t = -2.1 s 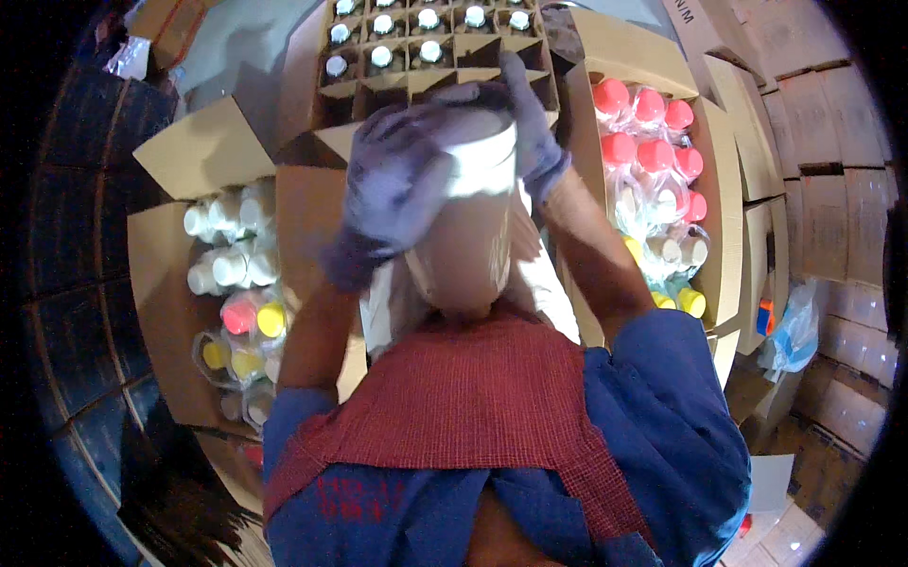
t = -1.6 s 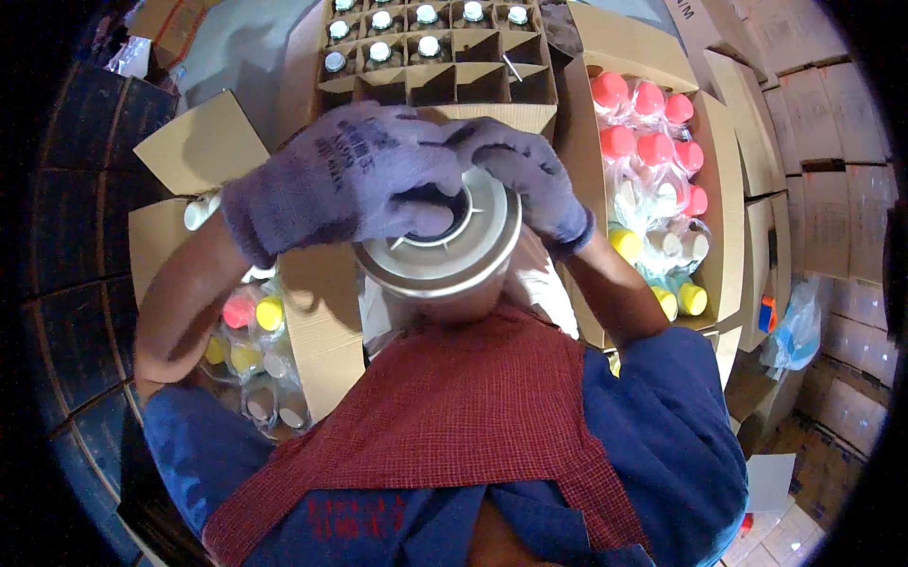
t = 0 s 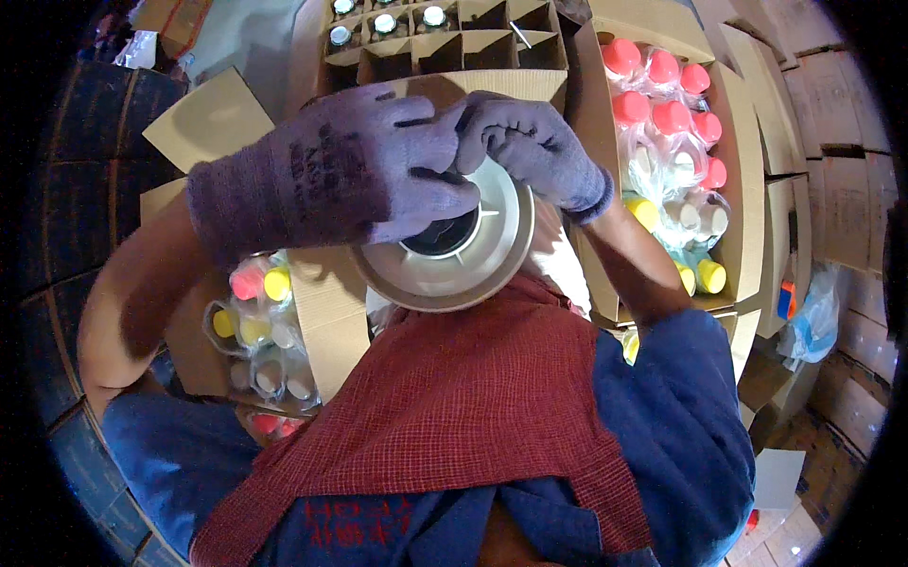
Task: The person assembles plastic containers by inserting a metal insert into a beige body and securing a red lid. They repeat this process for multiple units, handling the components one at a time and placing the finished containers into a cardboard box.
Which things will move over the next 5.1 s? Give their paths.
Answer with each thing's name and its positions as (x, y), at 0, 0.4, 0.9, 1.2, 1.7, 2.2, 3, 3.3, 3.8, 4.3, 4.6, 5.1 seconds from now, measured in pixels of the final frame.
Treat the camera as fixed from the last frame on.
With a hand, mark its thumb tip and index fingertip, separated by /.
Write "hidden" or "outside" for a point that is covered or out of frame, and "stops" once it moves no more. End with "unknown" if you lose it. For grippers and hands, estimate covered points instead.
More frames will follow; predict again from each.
beige thermos flask: (447, 248) (443, 252) (437, 181) (438, 168) (452, 166) (454, 168) (427, 166) (428, 155) (448, 89) (433, 38) (414, 56) (432, 78)
left hand: (414, 211)/(460, 191) (426, 211)/(434, 178) (365, 106)/(377, 87) (387, 86)/(398, 66) (402, 86)/(407, 68) (372, 90)/(388, 75) (379, 104)/(389, 88) (420, 123)/(429, 104) (415, 101)/(436, 78) (441, 89)/(465, 52) (441, 86)/(464, 52) (412, 108)/(431, 73)
right hand: (491, 151)/(469, 158) (474, 147)/(456, 150) (477, 56)/(457, 60) (487, 24)/(468, 52) (478, 36)/(454, 53) (470, 36)/(446, 46) (477, 70)/(452, 63) (480, 57)/(441, 83) (490, 31)/(444, 64) outside/(425, 33) (456, 10)/(426, 41) (527, 32)/(532, 25)

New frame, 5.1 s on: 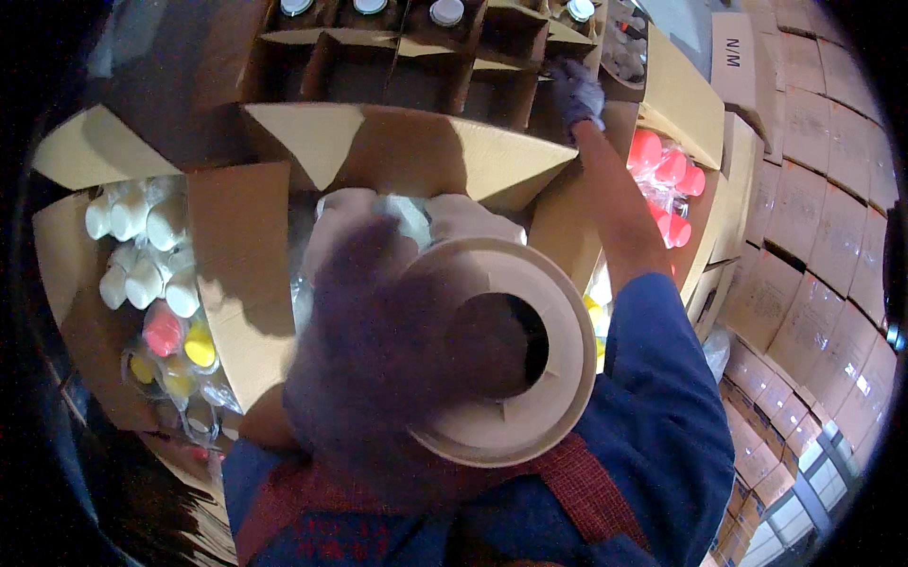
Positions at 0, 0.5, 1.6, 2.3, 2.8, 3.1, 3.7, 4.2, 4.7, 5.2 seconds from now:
beige thermos flask: (497, 354) (492, 416) (494, 382) (503, 401) (503, 398) (502, 414) (508, 393) (512, 350) stops
metal pronged tool: (562, 68) (570, 508) (560, 512) (569, 514) (573, 516) (560, 520) (590, 450) (663, 165) (535, 73) (538, 69)
left hand: (466, 414)/(505, 370) (444, 381)/(471, 328) (497, 345)/(518, 308) (522, 380)/(534, 347) (515, 357)/(536, 334) (523, 374)/(546, 365) (551, 358)/(547, 350) (454, 367)/(461, 333) (288, 245)/(276, 242) (343, 236)/(346, 225)
right hand: (554, 69)/(562, 59) (580, 479)/(566, 489) (571, 490)/(573, 486) (591, 488)/(578, 508) (593, 490)/(579, 511) (578, 496)/(561, 516) (582, 454)/(602, 441) (655, 177)/(651, 158) (532, 79)/(541, 61) (525, 133)/(514, 120)

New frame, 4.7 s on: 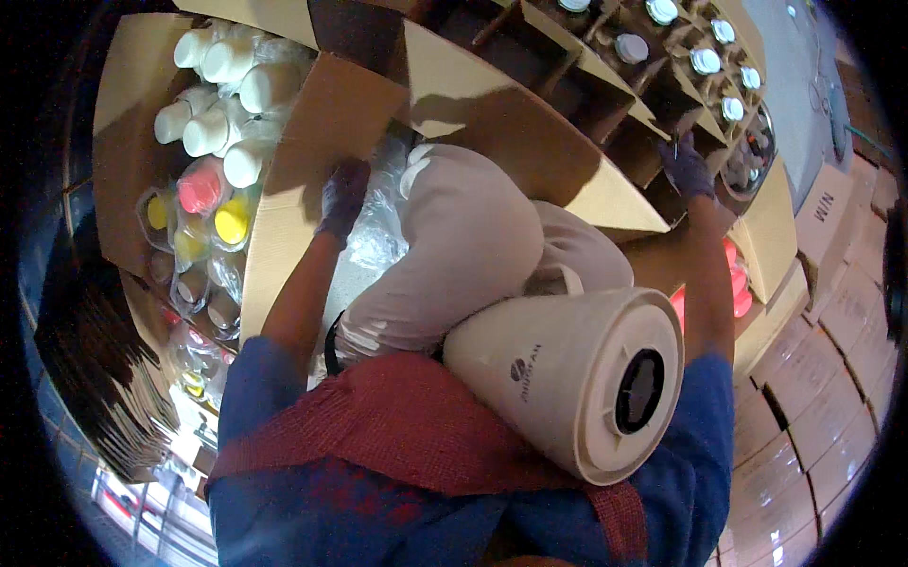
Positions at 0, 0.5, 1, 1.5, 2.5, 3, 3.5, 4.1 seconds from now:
beige thermos flask: (565, 380) (565, 380) (565, 380) (565, 380) (519, 386) (608, 434) (599, 449) (673, 397)
metal pronged tool: (675, 146) (691, 158) stops
clear plastic bag: (372, 220) (398, 238) (560, 345) (567, 169) (621, 255) (606, 411) (577, 427) (670, 376)
pink thermos body: hidden hidden hidden hidden hidden (698, 342) (660, 294) (769, 241)
red cup cap: hidden hidden hidden hidden hidden (704, 343) (751, 329) (851, 284)
left hand: (371, 172)/(359, 162) (431, 194)/(437, 184) (467, 402)/(509, 367) (420, 287)/(430, 242) (502, 377)/(529, 346) (681, 370)/(699, 362) (668, 314)/(669, 303) (752, 301)/(772, 285)
right hand: (671, 150)/(686, 138) (659, 209)/(653, 190) (638, 554)/(627, 514) (580, 270)/(565, 247) (529, 434)/(569, 419) (577, 429)/(587, 442) (573, 445)/(574, 448) (652, 400)/(649, 396)

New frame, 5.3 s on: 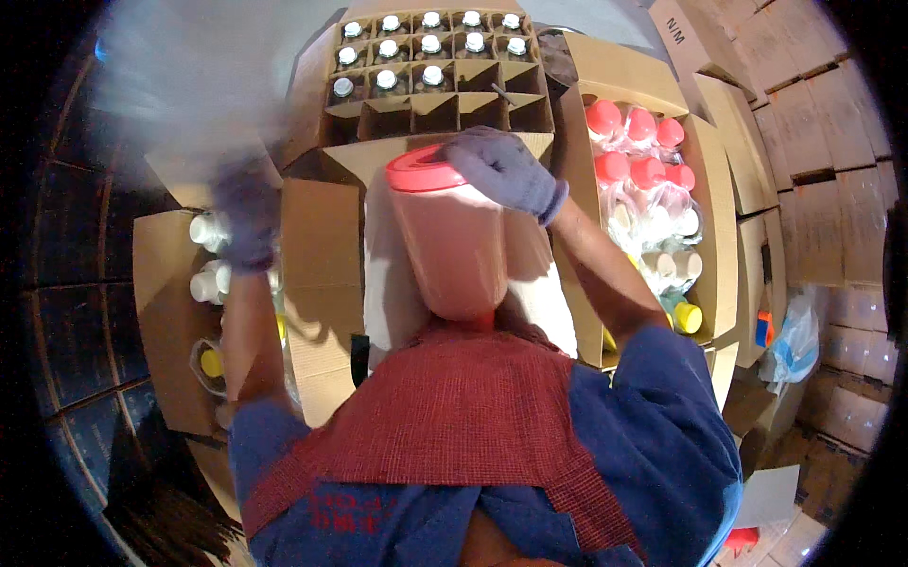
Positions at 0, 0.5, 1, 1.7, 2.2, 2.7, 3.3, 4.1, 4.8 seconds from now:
pink thermos body: (454, 244) (459, 241) (467, 236) (474, 215) (465, 211) (465, 211) (454, 252) (462, 237) (463, 239)
clear plastic bag: (191, 85) (365, 133) stops
red round base lid: (433, 167) (454, 184) (462, 168) (460, 138) (504, 106) (489, 96) (491, 104) stops
silver glass liner: (433, 78) (433, 78) (433, 78) (433, 78) (431, 68) (440, 25) (457, 166) (465, 173) (466, 180)
left hand: (269, 155)/(260, 130) (415, 142)/(430, 124) (430, 104)/(449, 89) (449, 66)/(467, 58) (433, 48)/(430, 45) (444, 28)/outside (447, 195)/(476, 122) (446, 167)/(471, 128) (338, 172)/(348, 167)
right hand: (464, 153)/(452, 147) (512, 112)/(477, 113) (485, 119)/(485, 94) (489, 83)/(472, 77) (551, 70)/(520, 75) (516, 66)/(496, 68) (494, 180)/(508, 126) (507, 163)/(506, 113) (492, 222)/(466, 154)

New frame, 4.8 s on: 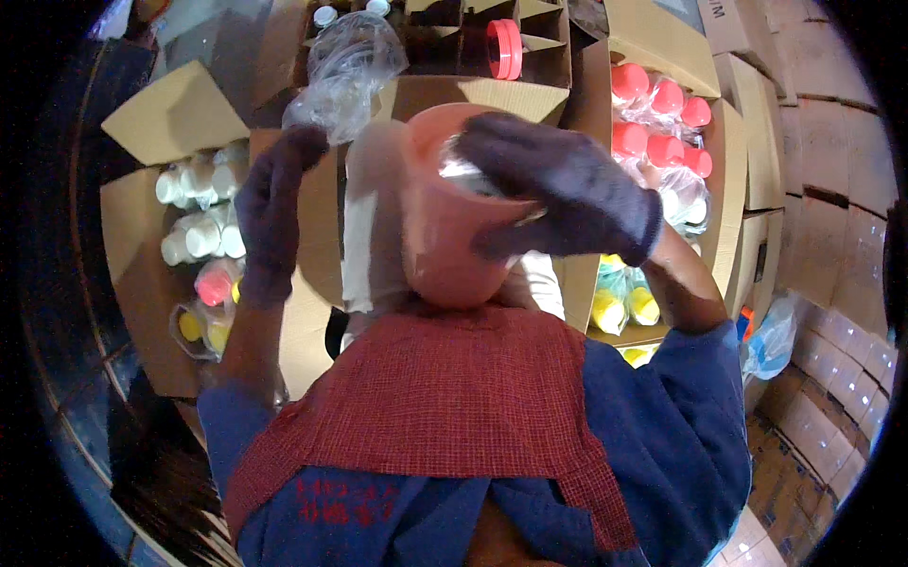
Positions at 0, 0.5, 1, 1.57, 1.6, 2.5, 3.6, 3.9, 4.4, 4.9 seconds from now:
pink thermos body: (457, 227) (517, 192) (544, 155) (559, 181) (557, 183) (520, 219) (451, 234) stops
red round base lid: (504, 50) (504, 50) (504, 50) (504, 50) (504, 50) (504, 50) outside (372, 20) outside (535, 34)
silver glass liner: (465, 167) (480, 153) (489, 144) (529, 165) (526, 167) hidden (450, 188) stops
red cup cap: hidden (412, 226) (446, 289) (451, 291) (451, 291) (451, 291) hidden hidden hidden hidden
left hand: (301, 160)/(314, 147) (370, 280)/(372, 243) (462, 315)/(389, 235) (541, 268)/(501, 134) (539, 266)/(494, 131) (419, 255)/(421, 217) outside (359, 32)/outside (479, 40)/outside (503, 131)/(589, 22)
right hand: (496, 237)/(471, 147) (616, 188)/(600, 198) (634, 192)/(601, 159) (626, 196)/(599, 169) (626, 198)/(600, 169) (581, 215)/(576, 175) (467, 51)/outside (391, 47)/outside outside (529, 60)/outside

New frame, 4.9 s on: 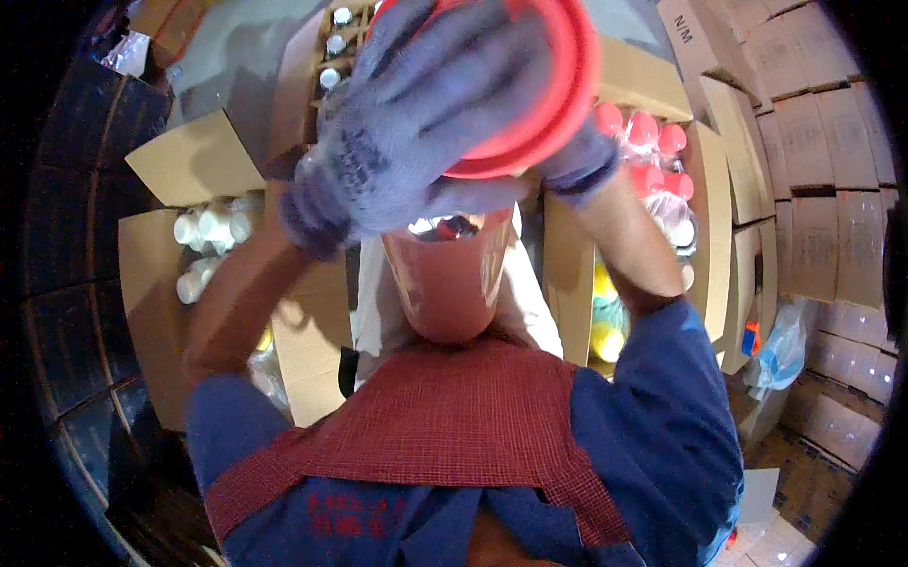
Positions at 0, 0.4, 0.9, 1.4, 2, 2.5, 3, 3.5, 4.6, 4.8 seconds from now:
pink thermos body: (448, 276) (448, 276) (455, 283) (459, 286) (459, 285) (462, 295) (442, 292) (451, 280) (419, 260) (452, 318)
red round base lid: (511, 85) (526, 92) (461, 196) (464, 199) (470, 202) (466, 189) (436, 213) (454, 197) (430, 206) (416, 177)
left hand: (481, 160)/(526, 67) (461, 156)/(500, 98) (446, 245)/(474, 170) (443, 223)/(448, 139) (403, 220)/(430, 185) (460, 225)/(463, 188) (407, 226)/(417, 208) (427, 214)/(443, 173) (542, 266)/(539, 238) (517, 235)/(518, 199)
right hand: (495, 103)/(489, 24) (510, 78)/(483, 58) (493, 145)/(460, 143) (552, 96)/(495, 100) (557, 101)/(484, 122) (521, 105)/(461, 123) (526, 171)/(474, 166) (521, 121)/(460, 145) (543, 143)/(478, 166) (540, 135)/(481, 134)

